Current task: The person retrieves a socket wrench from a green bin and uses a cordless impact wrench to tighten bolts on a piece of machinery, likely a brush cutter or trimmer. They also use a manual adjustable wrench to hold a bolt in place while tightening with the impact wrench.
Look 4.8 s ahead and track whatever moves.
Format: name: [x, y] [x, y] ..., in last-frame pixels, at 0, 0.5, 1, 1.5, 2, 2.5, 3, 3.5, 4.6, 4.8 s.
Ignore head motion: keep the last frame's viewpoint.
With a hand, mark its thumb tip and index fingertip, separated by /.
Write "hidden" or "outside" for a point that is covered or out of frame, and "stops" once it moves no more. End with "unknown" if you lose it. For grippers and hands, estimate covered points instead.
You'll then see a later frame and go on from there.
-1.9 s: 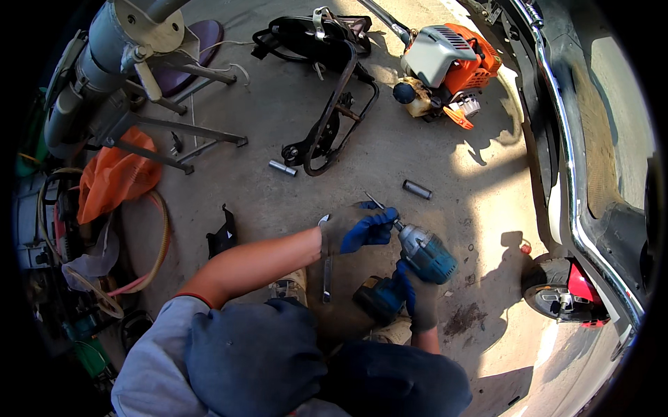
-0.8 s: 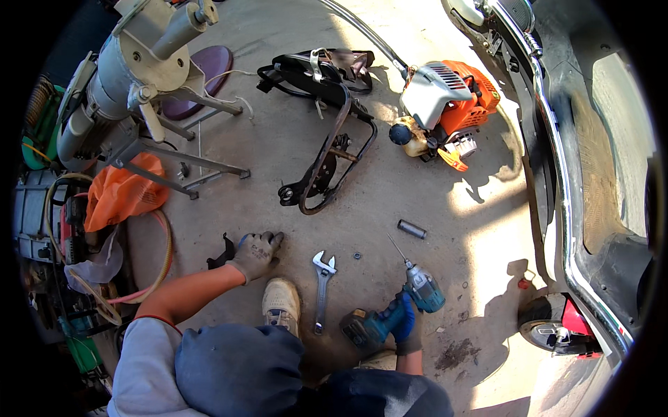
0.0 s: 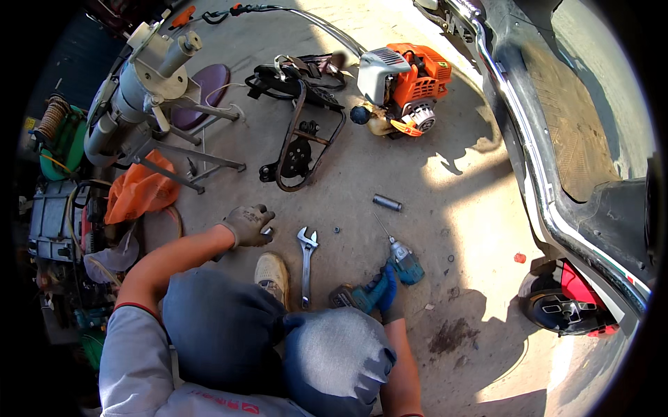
teal cordless impact wrench: [388, 276] [388, 276] [388, 283] [391, 286] [395, 293] [397, 282] stops
orange and grey brush cutter: [400, 87] [405, 86] [410, 87] [413, 81] [424, 84] [433, 79] [431, 79] [404, 121] [390, 114] [389, 114]
left hand: [269, 238]/[270, 214] [368, 114]/[390, 77] [375, 102]/[405, 72] [391, 79]/[421, 39] [429, 71]/[428, 23] [428, 63]/[427, 52] [429, 74]/[420, 61] [406, 104]/[398, 91] [219, 214]/[213, 208] [232, 265]/[225, 239]
right hand: [389, 265]/[383, 268] [389, 267]/[381, 271] [390, 272]/[391, 279] [393, 280]/[393, 281] [396, 289]/[394, 291] [455, 197]/[470, 198] [453, 93]/[476, 106] [429, 120]/[439, 126] [423, 139]/[439, 122] [422, 133]/[445, 118]

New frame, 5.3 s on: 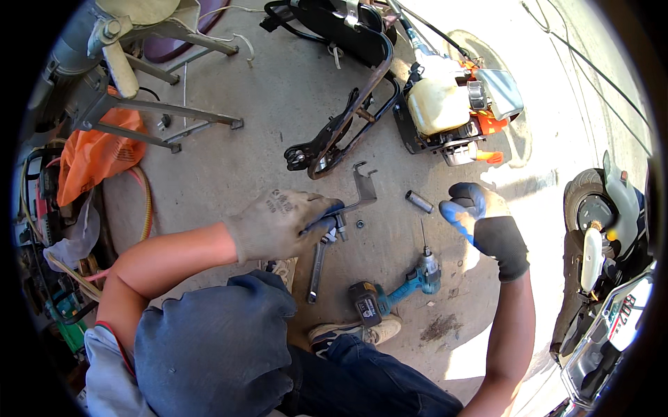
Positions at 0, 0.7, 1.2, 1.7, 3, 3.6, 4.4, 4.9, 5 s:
black metal bracket plate: [353, 198] [410, 183] [366, 168] [373, 136] [394, 135] [397, 136] [353, 123] [235, 183] [234, 185]
black tubular backpack frame with harness: [344, 89] [353, 71] [300, 45] stops
left hand: [318, 228]/[332, 202] [327, 143]/[332, 113] [238, 63]/[237, 37] [367, 127]/[370, 119] [383, 114]/[387, 103] [384, 112]/[388, 105] [338, 113]/[350, 107] [237, 195]/[232, 156] [238, 195]/[232, 157]
right hand: [448, 210]/[458, 190] [428, 214]/[428, 203] [373, 184]/[368, 171] [368, 150]/[367, 140] [378, 154]/[379, 145] [380, 154]/[379, 147] [413, 198]/[405, 198] [402, 275]/[404, 279] [404, 274]/[405, 276]

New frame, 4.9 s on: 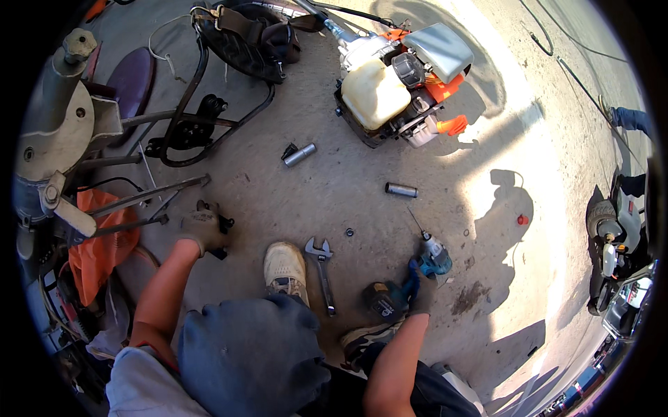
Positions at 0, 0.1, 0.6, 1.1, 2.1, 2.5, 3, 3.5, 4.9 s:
teal cordless impact wrench: [420, 273] [422, 272] [432, 260] [310, 240] [319, 202] [320, 203] [319, 201] [320, 200] [324, 200]
orange and grey brush cutter: [395, 88] [395, 88] [395, 88] [395, 88] [395, 88] [395, 88] [395, 88] [395, 88] [408, 90]
left hand: [229, 242]/[212, 207] [230, 242]/[213, 208] [331, 237]/[333, 201] [336, 168]/[346, 184] [362, 158]/[362, 167] [363, 158]/[359, 162] [363, 155]/[361, 161] [364, 151]/[364, 157] [426, 106]/[421, 48]
right hand: [414, 262]/[419, 264] [415, 262]/[418, 261] [435, 254]/[433, 233] [307, 260]/[329, 220] [312, 220]/[340, 197] [311, 219]/[338, 192] stops

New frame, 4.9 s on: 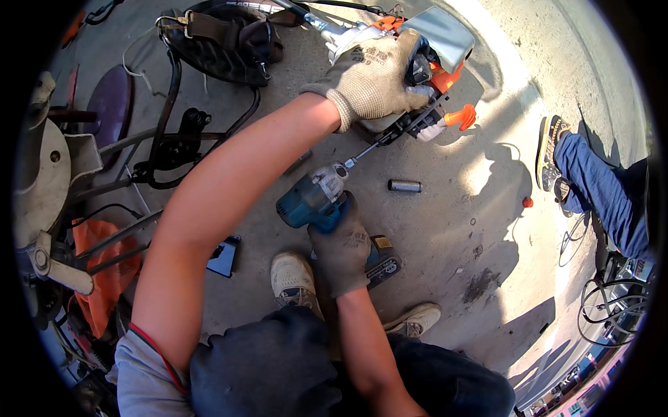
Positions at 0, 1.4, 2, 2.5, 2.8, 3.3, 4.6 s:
teal cordless impact wrench: [327, 208] [339, 217] [345, 221] [310, 227] [304, 201] [301, 194] [300, 184]
left hand: [426, 98]/[415, 35] [425, 88]/[419, 33] [435, 89]/[426, 49] [318, 160]/[315, 157] [318, 135]/[320, 140] [323, 127]/[313, 127] [376, 77]/[343, 67]
right hand: [315, 226]/[344, 193] [326, 228]/[356, 195] [335, 231]/[359, 199] [302, 238]/[323, 206] [296, 215]/[320, 180] [293, 205]/[317, 173] [289, 195]/[314, 166]

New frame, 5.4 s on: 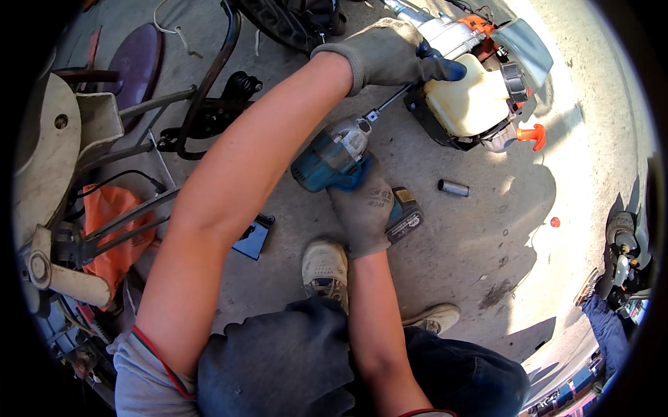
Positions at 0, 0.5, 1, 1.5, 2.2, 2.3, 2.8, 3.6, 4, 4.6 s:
teal cordless impact wrench: [344, 167] [349, 171] [353, 180] [356, 180] [346, 202] [346, 207] [360, 181] [363, 172] [356, 163] [358, 163]
left hand: [452, 79]/[416, 52] [456, 82]/[421, 55] [447, 70]/[415, 64] [415, 79]/[409, 86] [385, 101]/[370, 91] [377, 99]/[362, 87] [313, 150]/[306, 136] [388, 108]/[388, 99] [404, 96]/[404, 96] [396, 112]/[392, 106]
right hand: [330, 179]/[361, 152] [336, 183]/[362, 159] [344, 192]/[370, 163] [348, 196]/[374, 165] [337, 226]/[364, 181] [337, 228]/[363, 183] [357, 197]/[376, 169] [357, 187]/[382, 164] [343, 180]/[373, 163] [341, 179]/[374, 163]

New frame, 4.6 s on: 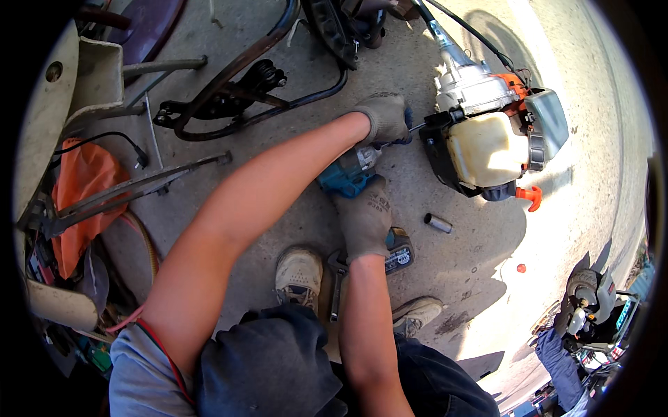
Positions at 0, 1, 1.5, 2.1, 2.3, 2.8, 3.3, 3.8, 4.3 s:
teal cordless impact wrench: [355, 179] [355, 179] [356, 184] [356, 187] [355, 189] [351, 208] [340, 229] [335, 250] [381, 238]
left hand: [404, 138]/[401, 131] [464, 120]/[444, 115] [469, 125]/[443, 115] [418, 123]/[422, 123] [415, 123]/[424, 121] [402, 133]/[414, 127] [388, 141]/[388, 144] [367, 159]/[355, 142] [325, 175]/[317, 143]
right hand: [336, 192]/[370, 183] [340, 188]/[366, 179] [341, 191]/[370, 182] [346, 200]/[373, 189] [346, 202]/[374, 186] [342, 223]/[370, 199] [332, 250]/[358, 217] [334, 259]/[353, 232] [367, 248]/[392, 232]

